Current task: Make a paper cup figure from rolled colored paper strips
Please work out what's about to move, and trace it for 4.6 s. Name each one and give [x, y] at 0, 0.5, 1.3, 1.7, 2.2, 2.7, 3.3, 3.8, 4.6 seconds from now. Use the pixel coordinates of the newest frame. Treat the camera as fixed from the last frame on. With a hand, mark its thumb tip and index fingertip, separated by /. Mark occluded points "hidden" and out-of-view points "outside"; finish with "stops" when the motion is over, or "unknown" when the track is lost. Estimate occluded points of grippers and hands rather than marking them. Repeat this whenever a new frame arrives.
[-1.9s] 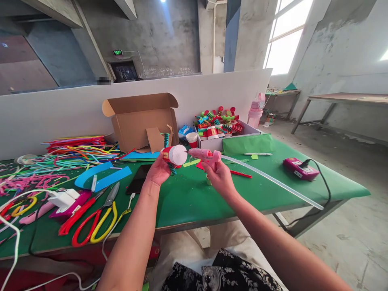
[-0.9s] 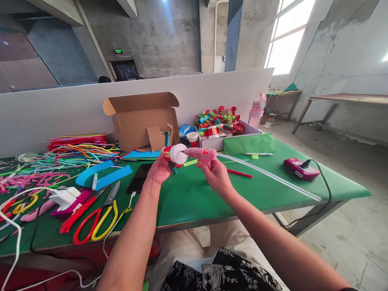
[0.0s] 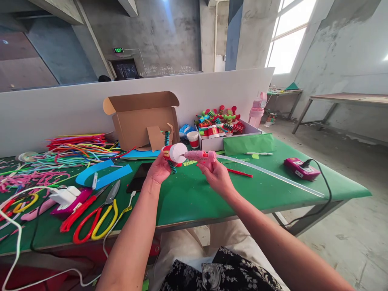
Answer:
pink hot glue gun: [204, 157] [203, 157] [205, 157] [207, 156] [206, 154] [225, 158] [258, 165] [258, 170] [256, 170]
light green paper roll: [210, 180] [210, 180] [210, 180] [210, 180] [210, 180] [210, 180] [210, 180] [210, 180] [206, 173]
right hand: [199, 164]/[202, 168] [199, 164]/[201, 167] [200, 165]/[203, 169] [203, 162]/[205, 167] [202, 159]/[205, 164] [217, 162]/[218, 167] [249, 164]/[256, 174] [252, 164]/[260, 175] [200, 178]/[205, 170]

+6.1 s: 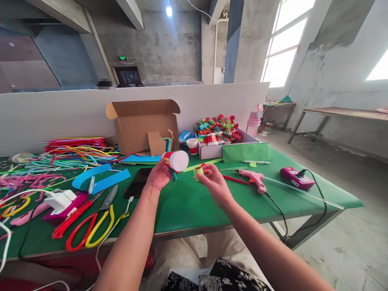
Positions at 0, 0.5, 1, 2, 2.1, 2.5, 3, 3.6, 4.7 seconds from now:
red and white paper cup figure: [175, 160] [175, 160] [176, 161] [178, 161] [178, 161] [178, 161] [180, 162] [181, 162] [187, 162]
light green paper roll: [199, 173] [188, 164] [188, 164] [188, 164] [188, 164] [189, 163] [190, 164] [191, 164] [197, 170]
left hand: [164, 155]/[169, 150] [166, 155]/[169, 149] [167, 155]/[172, 150] [168, 155]/[171, 149] [168, 155]/[172, 150] [169, 155]/[172, 151] [170, 157]/[174, 152] [171, 156]/[174, 152] [184, 157]/[177, 156]
right hand: [197, 172]/[200, 171] [188, 167]/[188, 162] [187, 166]/[188, 163] [187, 166]/[188, 164] [187, 166]/[188, 164] [188, 166]/[188, 165] [189, 166]/[189, 165] [190, 166]/[190, 166] [193, 172]/[196, 168]

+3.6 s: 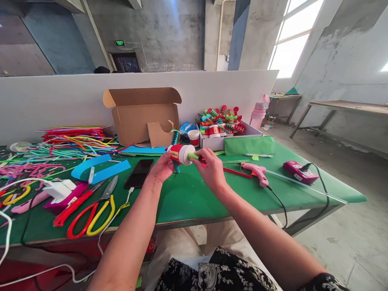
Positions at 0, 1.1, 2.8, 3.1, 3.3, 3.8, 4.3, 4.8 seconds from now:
red and white paper cup figure: [182, 154] [189, 154] [200, 165] [200, 164] [200, 164] [200, 164] [188, 136] [190, 144]
light green paper roll: [193, 156] [199, 162] [202, 178] [202, 178] [202, 178] [201, 177] [191, 147] [192, 153]
left hand: [173, 148]/[176, 144] [187, 149]/[179, 147] [201, 155]/[193, 141] unknown
right hand: [192, 158]/[192, 158] [195, 164]/[198, 160] [215, 174]/[205, 166] [230, 170]/[228, 166] [228, 171]/[226, 173] [223, 140]/[221, 138] [221, 145]/[219, 144] [218, 148]/[215, 147]

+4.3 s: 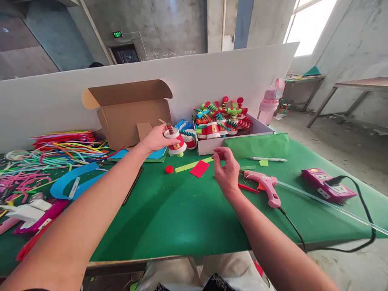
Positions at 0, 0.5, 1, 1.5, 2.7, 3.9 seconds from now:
red and white paper cup figure: [175, 142] [182, 149] stops
left hand: [181, 143]/[176, 133] [185, 149]/[182, 141] [184, 150]/[179, 128] [199, 172]/[195, 182] [196, 188]/[202, 170] [194, 173]/[194, 180]
right hand: [216, 154]/[214, 152] [211, 158]/[209, 156] [211, 157]/[209, 156] [197, 165]/[199, 173] [183, 184]/[174, 195] [189, 176]/[193, 190]

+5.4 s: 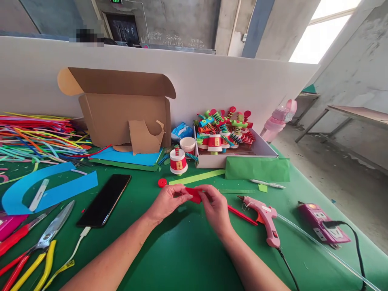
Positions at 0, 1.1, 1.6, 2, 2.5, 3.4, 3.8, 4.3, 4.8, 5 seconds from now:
red paper rectangle: [194, 195] [190, 194] [193, 195] [192, 199] [171, 140] [177, 143] [178, 143] [197, 185] [197, 193] [196, 192]
left hand: [196, 195]/[193, 199] [185, 180]/[181, 187] [188, 193]/[186, 191] [187, 198]/[187, 197] [167, 140]/[168, 140] [173, 143]/[173, 143] [173, 143]/[173, 144] [196, 183]/[193, 183] [197, 193]/[193, 195] [194, 192]/[192, 196]
right hand: [200, 191]/[194, 190] [197, 194]/[192, 193] [194, 196]/[198, 195] [193, 197]/[196, 198] [199, 187]/[196, 190] [198, 188]/[196, 192] [197, 189]/[196, 193] [201, 192]/[200, 185] [198, 197]/[198, 191] [198, 194]/[198, 185]

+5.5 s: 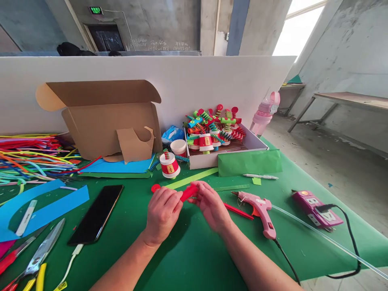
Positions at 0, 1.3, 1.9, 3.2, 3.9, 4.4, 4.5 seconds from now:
red paper rectangle: [189, 192] [185, 205] [188, 186] [185, 195] [175, 191] [179, 193] [181, 192]
left hand: [178, 195]/[185, 196] [180, 203]/[183, 200] [178, 194]/[182, 195] [182, 191]/[176, 191] [169, 182]/[167, 183] [177, 187]/[174, 187] [178, 188]/[176, 188]
right hand: [199, 185]/[193, 185] [184, 200]/[185, 192] [199, 183]/[196, 186] [192, 194]/[186, 192] [190, 200]/[178, 195] [184, 201]/[182, 202] [185, 198]/[185, 199]

